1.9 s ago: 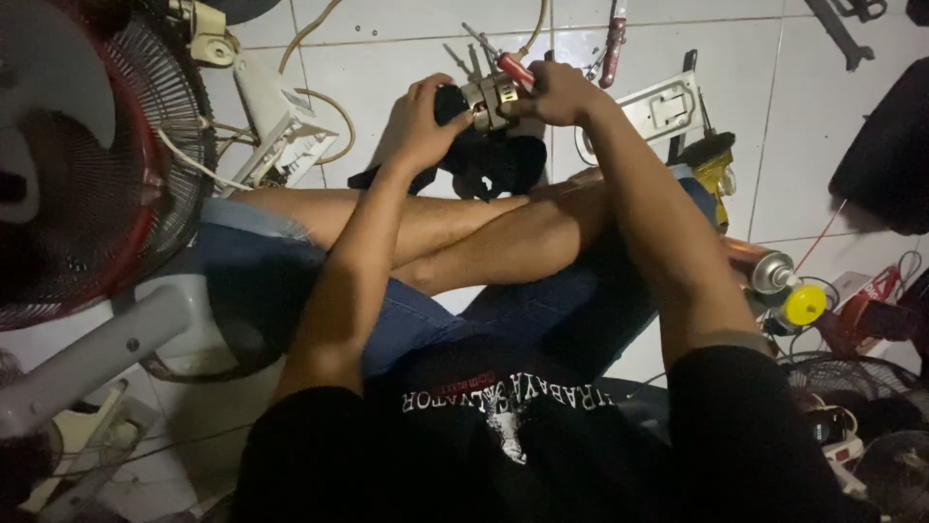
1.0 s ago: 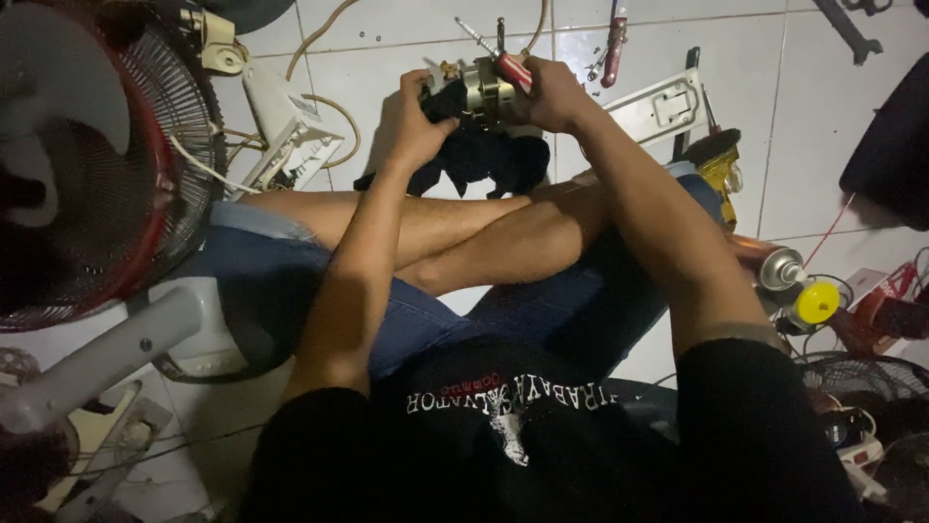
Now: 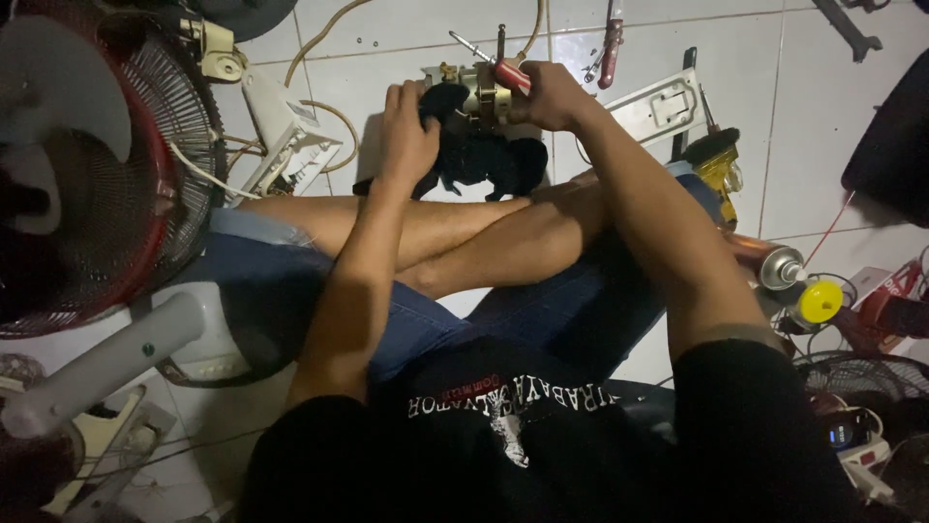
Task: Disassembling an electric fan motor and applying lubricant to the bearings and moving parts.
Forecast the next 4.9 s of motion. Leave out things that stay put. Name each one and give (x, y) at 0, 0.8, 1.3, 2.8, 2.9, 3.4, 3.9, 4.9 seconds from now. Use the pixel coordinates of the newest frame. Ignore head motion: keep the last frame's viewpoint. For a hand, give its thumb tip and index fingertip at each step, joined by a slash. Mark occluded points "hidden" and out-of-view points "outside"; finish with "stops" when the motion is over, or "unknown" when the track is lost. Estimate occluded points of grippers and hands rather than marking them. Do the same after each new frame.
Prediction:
red-handled screwdriver: (507, 73) (504, 78) (504, 76) (563, 85) stops
left hand: (429, 121)/(424, 91) (472, 117)/(481, 95) (467, 109)/(475, 78) (474, 104)/(477, 92) stops
right hand: (511, 123)/(522, 88) (509, 128)/(521, 98) (510, 127)/(521, 98) (580, 95)/(577, 85) (580, 96)/(579, 85) (584, 89)/(583, 68) (584, 93)/(584, 73) (585, 93)/(584, 77)

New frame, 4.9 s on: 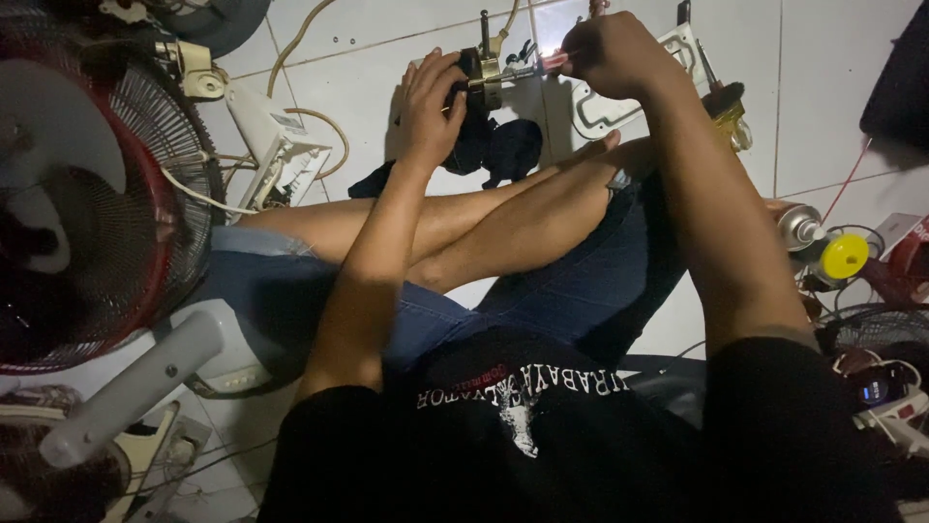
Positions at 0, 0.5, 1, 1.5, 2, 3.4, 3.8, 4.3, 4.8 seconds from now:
right hand: (571, 67)/(568, 49) (577, 79)/(570, 50) (578, 79)/(573, 58) (576, 80)/(570, 53) (589, 87)/(581, 46) (578, 62)/(578, 56) (576, 60)/(576, 54) (584, 39)/(584, 58) (584, 71)/(581, 48)

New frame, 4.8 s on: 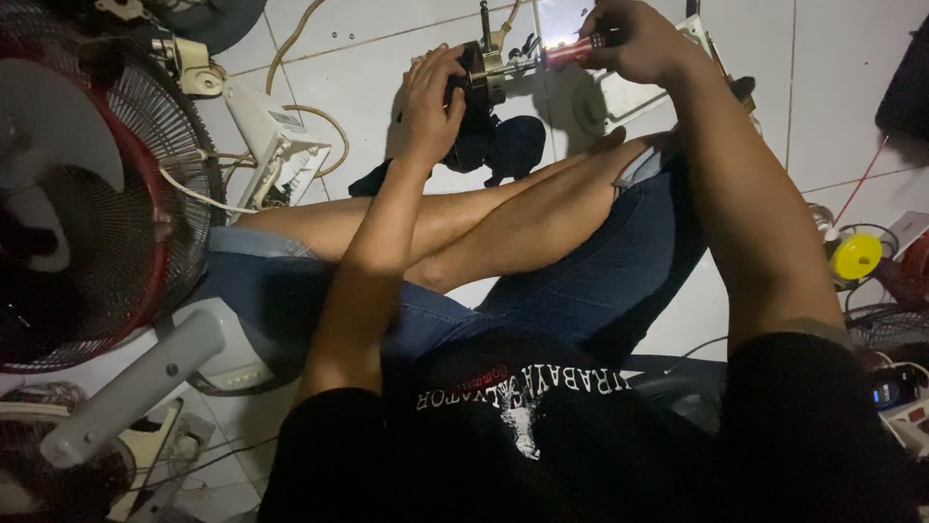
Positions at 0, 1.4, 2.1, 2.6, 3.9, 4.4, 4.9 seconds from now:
red-handled screwdriver: (562, 54) (556, 63) (560, 61) (561, 64) (554, 69) stops
right hand: (587, 62)/(584, 38) (577, 55)/(579, 49) (578, 61)/(581, 48) (583, 65)/(583, 46) (561, 62)/(560, 62) (571, 79)/(567, 68) (570, 77)/(556, 73)

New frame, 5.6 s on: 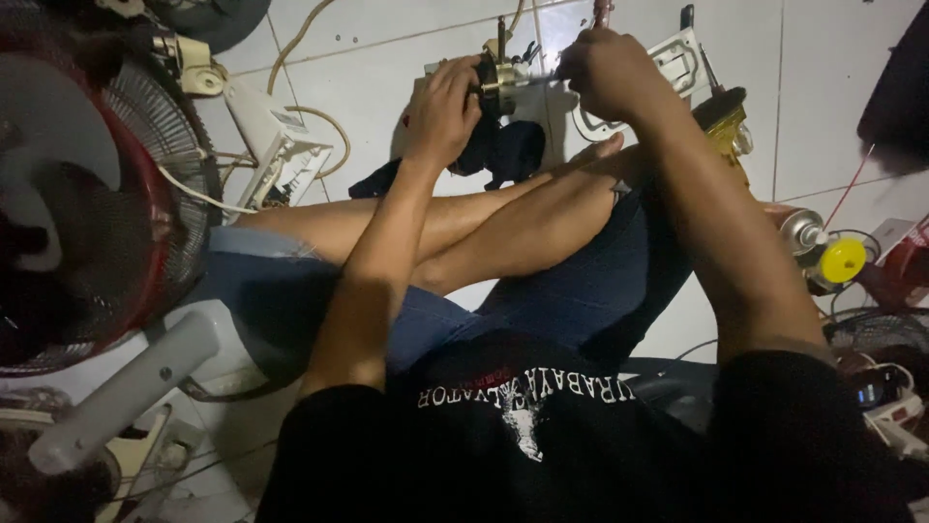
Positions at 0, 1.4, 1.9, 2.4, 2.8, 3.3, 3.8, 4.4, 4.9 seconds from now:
metal fan motor: (493, 86) (516, 87) (523, 89) (519, 98) (521, 105) (520, 130) (509, 140) (493, 143) (482, 121)
red-handled screwdriver: (557, 76) (593, 37) (666, 37) (736, 38) (736, 36) outside outside (622, 141) (528, 107)
black cloth rag: (485, 150) (497, 145) (499, 146) (498, 153) (499, 153) (500, 161) (501, 157) (497, 161) (472, 156)
clear and orange-handled tool: hidden hidden hidden hidden hidden (783, 53) (819, 247) (563, 237) (501, 179)
left hand: (472, 98)/(476, 83) (489, 118)/(495, 71) (496, 120)/(495, 76) (483, 131)/(488, 79) (479, 134)/(484, 86) (484, 141)/(490, 94) (484, 143)/(498, 96) (487, 124)/(489, 93) (466, 123)/(472, 87)
right hand: (577, 76)/(570, 73) (605, 71)/(620, 22) (711, 184)/(704, 191) (716, 70)/(730, 71) (732, 68)/(736, 65) (833, 23)/(837, 12) outside (549, 171)/(585, 178) (495, 141)/(498, 139)

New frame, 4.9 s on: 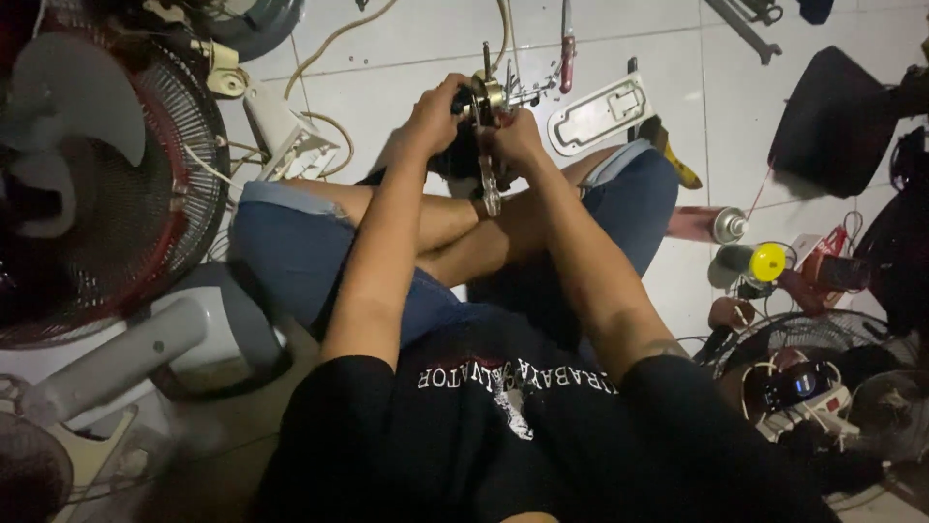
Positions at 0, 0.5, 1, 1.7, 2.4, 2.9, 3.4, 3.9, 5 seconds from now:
metal fan motor: (483, 99) (482, 94) (483, 94) (480, 90) (477, 89) (481, 88) (474, 93) (486, 92) (384, 82)
red-handled screwdriver: (515, 106) (510, 113) (510, 116) (506, 115) (534, 104) (544, 105) (613, 80) (659, 82) (617, 74)
clear and orange-handled tool: (488, 169) (488, 174) (488, 174) (484, 175) (502, 156) (506, 149) (541, 121) (582, 115) (547, 123)
left hand: (458, 120)/(468, 87) (454, 110)/(465, 80) (450, 113)/(464, 76) (472, 123)/(465, 80) (440, 111)/(457, 75) (442, 112)/(453, 79) (379, 121)/(355, 94) (465, 122)/(454, 70) (316, 103)/(392, 25)
right hand: (484, 134)/(487, 133) (486, 139)/(501, 136) (484, 136)/(498, 134) (484, 131)/(493, 134) (508, 118)/(519, 119) (518, 112)/(529, 109) (574, 70)/(583, 83) (622, 66)/(627, 76) (572, 69)/(592, 86)

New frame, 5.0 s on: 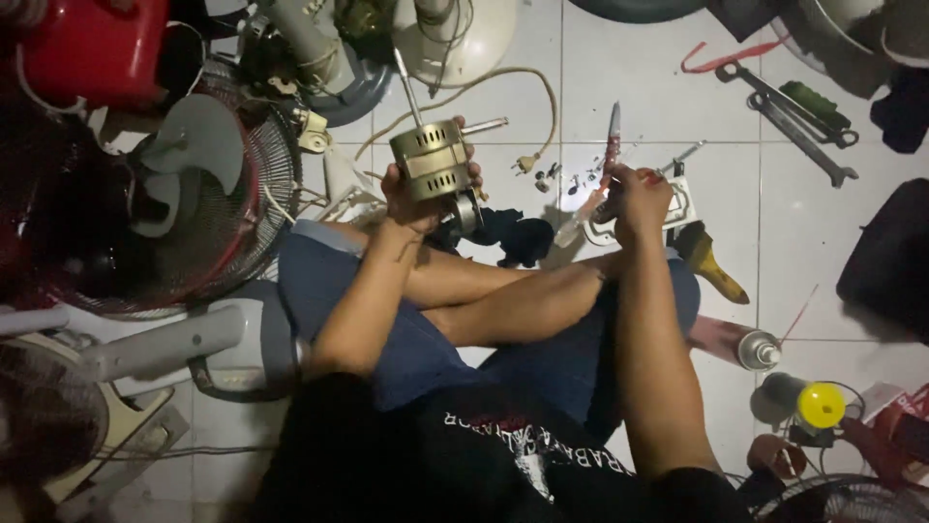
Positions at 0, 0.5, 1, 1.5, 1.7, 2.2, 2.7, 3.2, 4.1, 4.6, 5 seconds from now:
metal fan motor: (433, 163) (379, 140) (395, 170) (455, 186) (474, 171) (502, 174) (506, 168) (547, 194) (618, 188) (606, 184) (588, 187)
red-handled screwdriver: (656, 174) (539, 177) (514, 210) (586, 260) (598, 271) (586, 290) (583, 282) (604, 220) (643, 227) (622, 228) (604, 226)
clear and orange-handled tool: (586, 209) (534, 223) (540, 219) (550, 214) (554, 219) hidden hidden hidden hidden hidden hidden
left hand: (385, 172)/(458, 119) (356, 167)/(444, 112) (367, 178)/(468, 129) (424, 172)/(509, 160) (431, 189)/(515, 155) (489, 164)/(519, 169) (500, 165)/(528, 167) (534, 166)/(552, 178) (573, 226)/(550, 207) (565, 223)/(537, 209) (546, 203)/(531, 162)
right hand: (614, 166)/(631, 182) (529, 194)/(529, 195) (510, 224)/(518, 215) (577, 276)/(581, 251) (589, 278)/(586, 258) (573, 308)/(567, 278) (573, 311)/(582, 258) (553, 228)/(590, 231) (636, 226)/(602, 234) (626, 236)/(575, 232) (606, 225)/(569, 225)

